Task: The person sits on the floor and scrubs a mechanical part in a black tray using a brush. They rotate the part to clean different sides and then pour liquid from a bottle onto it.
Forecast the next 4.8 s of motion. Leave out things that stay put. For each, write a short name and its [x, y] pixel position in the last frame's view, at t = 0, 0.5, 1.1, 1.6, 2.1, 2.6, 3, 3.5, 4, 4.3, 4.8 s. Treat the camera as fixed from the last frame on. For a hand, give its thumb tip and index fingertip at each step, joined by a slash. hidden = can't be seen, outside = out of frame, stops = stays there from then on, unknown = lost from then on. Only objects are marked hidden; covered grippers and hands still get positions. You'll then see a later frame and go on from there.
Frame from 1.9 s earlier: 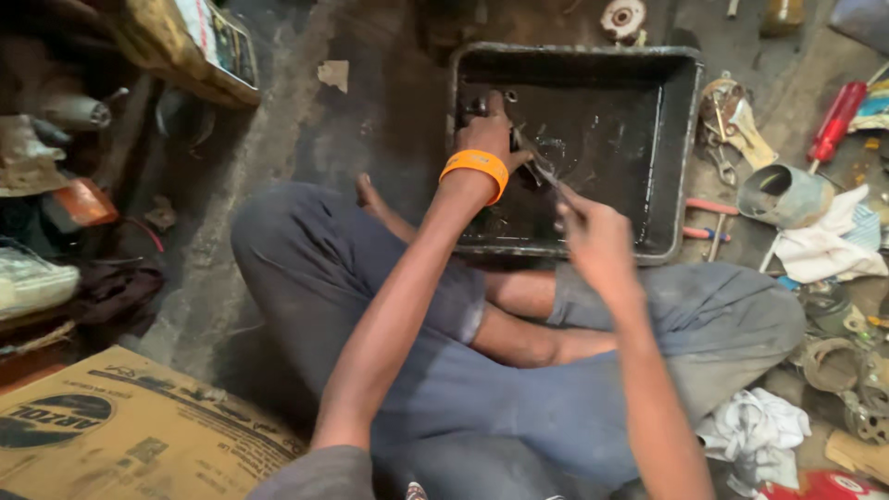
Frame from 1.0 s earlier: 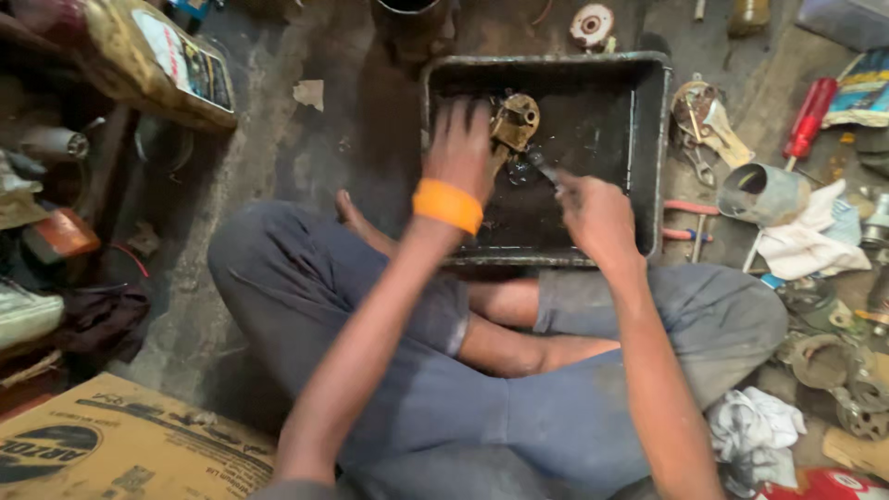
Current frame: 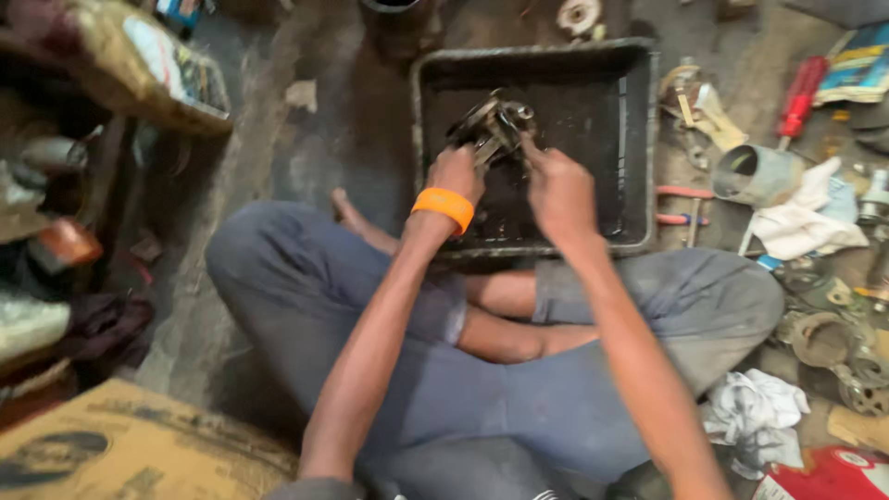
greasy metal engine part: [493, 131] [507, 131] [519, 128] [504, 142] [502, 145] [491, 122] [507, 133] [516, 140] [540, 135] [541, 135] [543, 149]
small cleaning brush: [525, 142] [552, 159] [558, 140] [552, 162] [546, 173] [547, 162] [561, 194] [530, 202] [560, 199] [561, 174] [561, 187]
left hand: [478, 166]/[474, 163] [474, 165]/[475, 165] [488, 151]/[486, 138] [472, 134]/[473, 133] [478, 130]/[479, 128] [492, 137]/[447, 83] [499, 113]/[440, 75] [500, 124]/[447, 86] [513, 90]/[473, 72] [517, 100]/[479, 80] [520, 96]/[488, 86]
right hand: [547, 173]/[535, 139] [569, 186]/[562, 178] [568, 156]/[570, 133] [570, 179]/[562, 157] [556, 197]/[552, 176] [561, 174]/[555, 155] [562, 205]/[564, 185] [537, 223]/[536, 194] [565, 207]/[565, 185] [568, 189]/[567, 161] [569, 200]/[566, 172]

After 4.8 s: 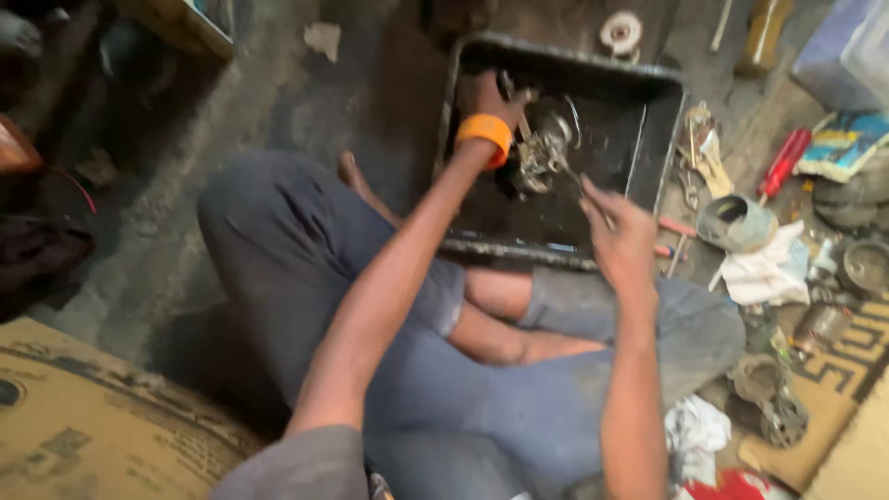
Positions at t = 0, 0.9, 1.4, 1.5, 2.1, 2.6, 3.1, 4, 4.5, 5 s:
greasy metal engine part: [542, 142] [505, 130] [500, 130] [505, 135] [506, 134] [508, 118] [501, 121] [491, 131] [502, 116] [513, 142]
small cleaning brush: [576, 181] [561, 165] [526, 127] [537, 156] [536, 169] [558, 129] [531, 124] [546, 172] [556, 124] [562, 184]
left hand: [533, 83]/[502, 65] [523, 56]/[500, 51] [520, 62]/[501, 64] [520, 57]/[501, 60] [526, 65]/[509, 51] [523, 58]/[502, 54] [524, 53]/[504, 48] [498, 48]/[476, 53] [497, 30]/[480, 26] [490, 97]/[487, 92]
right hand: [582, 194]/[585, 167] [560, 178]/[562, 153] [540, 169]/[538, 142] [546, 169]/[540, 136] [549, 174]/[545, 153] [575, 174]/[572, 148] [543, 163]/[537, 134] [558, 188]/[553, 158] [573, 149]/[567, 146] [571, 199]/[569, 175]

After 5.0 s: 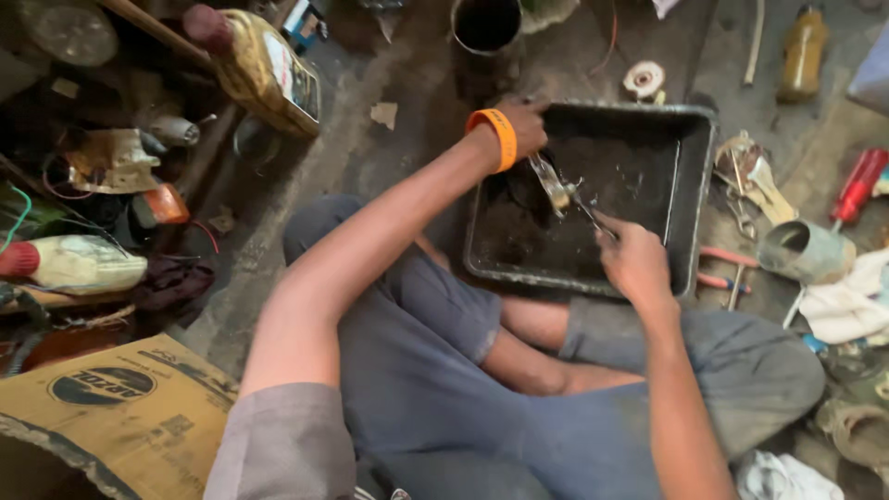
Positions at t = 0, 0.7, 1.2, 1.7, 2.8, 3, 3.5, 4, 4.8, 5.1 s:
greasy metal engine part: [547, 181] [557, 154] [553, 172] [554, 178] [541, 177] [553, 170] [562, 156] [578, 144] [588, 153] [586, 155]
small cleaning brush: [590, 215] [584, 206] [573, 208] [580, 222] [619, 229] [605, 196] [587, 208] [562, 210] [579, 201] [568, 208]
left hand: [523, 142]/[522, 139] [537, 144]/[516, 137] [544, 149]/[537, 137] [554, 169]/[552, 146] [571, 132]/[573, 97] [572, 140]/[566, 101] [559, 186]/[532, 124] [581, 170]/[562, 116] [590, 161]/[577, 114] [589, 156]/[575, 114]
right hand: [599, 229]/[597, 207] [592, 220]/[593, 202] [589, 228]/[588, 208] [592, 234]/[586, 228] [608, 234]/[611, 218] [619, 213]/[622, 195] [593, 220]/[595, 198] [565, 223]/[562, 208] [586, 211]/[579, 187] [584, 222]/[580, 195]

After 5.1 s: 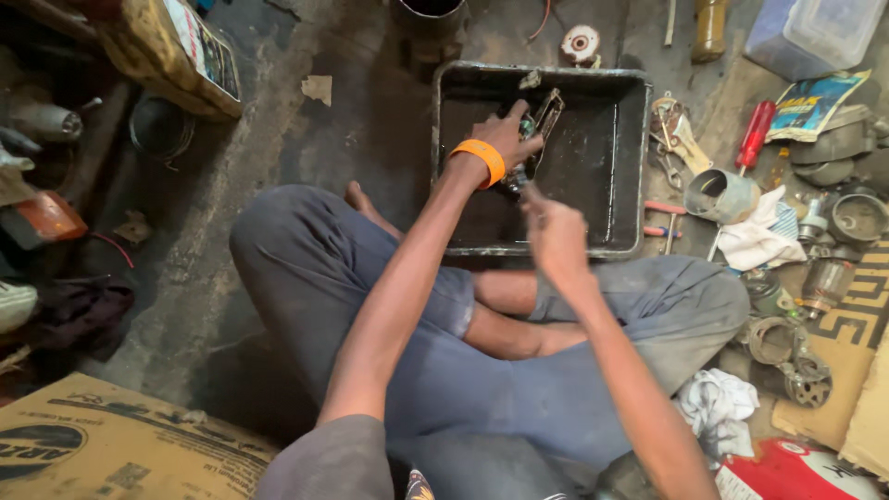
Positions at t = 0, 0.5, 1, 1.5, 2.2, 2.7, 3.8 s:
greasy metal engine part: [533, 136] [530, 144] [524, 133] [522, 132] [528, 127] [528, 126] [506, 140]
small cleaning brush: [528, 190] [524, 189] [534, 185] [516, 196] [529, 170] [532, 173] [563, 179]
left hand: [538, 137]/[517, 97] [536, 140]/[516, 100] [530, 147]/[509, 106] [529, 135]/[508, 99] [534, 141]/[517, 109] [534, 144]/[520, 105] [505, 135]/[485, 92]
right hand: [545, 203]/[537, 177] [542, 199]/[532, 174] [542, 201]/[537, 182] [528, 207]/[519, 178] [539, 198]/[534, 177] [545, 198]/[535, 177] [569, 197]/[568, 180]

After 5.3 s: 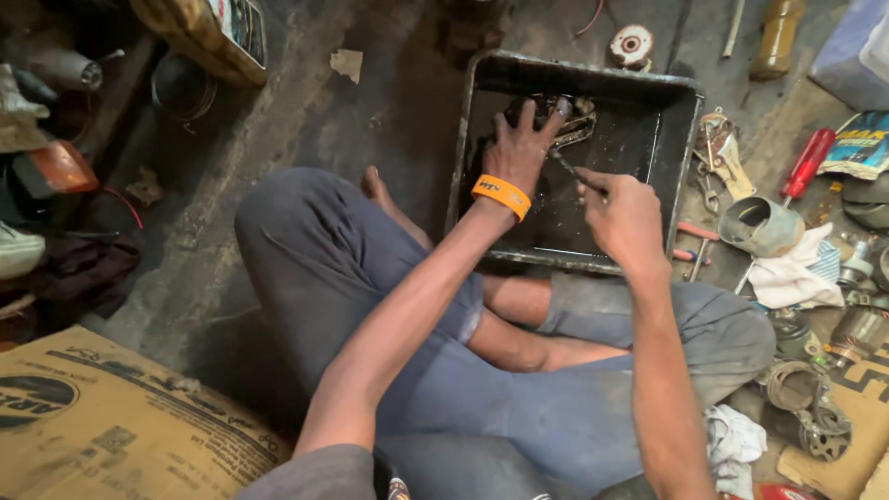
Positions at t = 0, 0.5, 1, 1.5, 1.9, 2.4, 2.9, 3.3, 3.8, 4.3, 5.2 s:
greasy metal engine part: [553, 125] [540, 111] [552, 102] [558, 124] [558, 119] [537, 137] [549, 150] [543, 145] [542, 143] [531, 149] [531, 146]
small cleaning brush: [572, 171] [593, 154] [580, 175] [566, 195] [612, 143] [591, 165] [574, 167] [593, 202] [569, 202] [574, 167] [551, 157]
left hand: [522, 141]/[560, 101] [528, 143]/[566, 110] [525, 143]/[566, 103] [526, 163]/[546, 85] [514, 134]/[554, 86] [517, 117]/[549, 92] [537, 120]/[565, 105] [517, 127]/[548, 93] [517, 144]/[546, 91] [507, 153]/[546, 103] [517, 127]/[550, 96]
right hand: [585, 184]/[584, 168] [607, 174]/[598, 171] [594, 164]/[593, 160] [590, 206]/[585, 193] [609, 164]/[609, 148] [607, 186]/[600, 170] [608, 192]/[585, 169] [601, 215]/[598, 196] [583, 213]/[579, 195] [588, 194]/[581, 170] [575, 184]/[563, 161]

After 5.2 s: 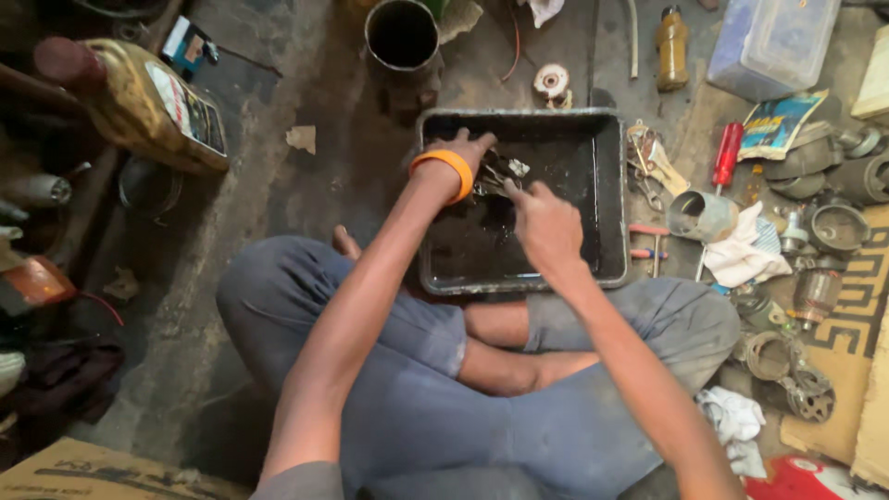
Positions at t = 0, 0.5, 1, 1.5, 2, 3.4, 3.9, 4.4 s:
small cleaning brush: [503, 182] [520, 181] [533, 211] [544, 194] hidden [527, 199] [533, 179] [517, 201]
left hand: [471, 160]/[494, 128] [466, 169]/[490, 129] [468, 169]/[491, 126] [476, 179]/[497, 148] [487, 186]/[511, 156] [474, 189]/[500, 155] [465, 200]/[481, 141] [486, 196]/[465, 141]
right hand: [530, 201]/[514, 183] [538, 205]/[522, 183] [542, 228]/[536, 217] [557, 214]/[551, 206] [545, 206]/[556, 218] [533, 206]/[536, 207] [575, 201]/[540, 183] [534, 226]/[531, 205]

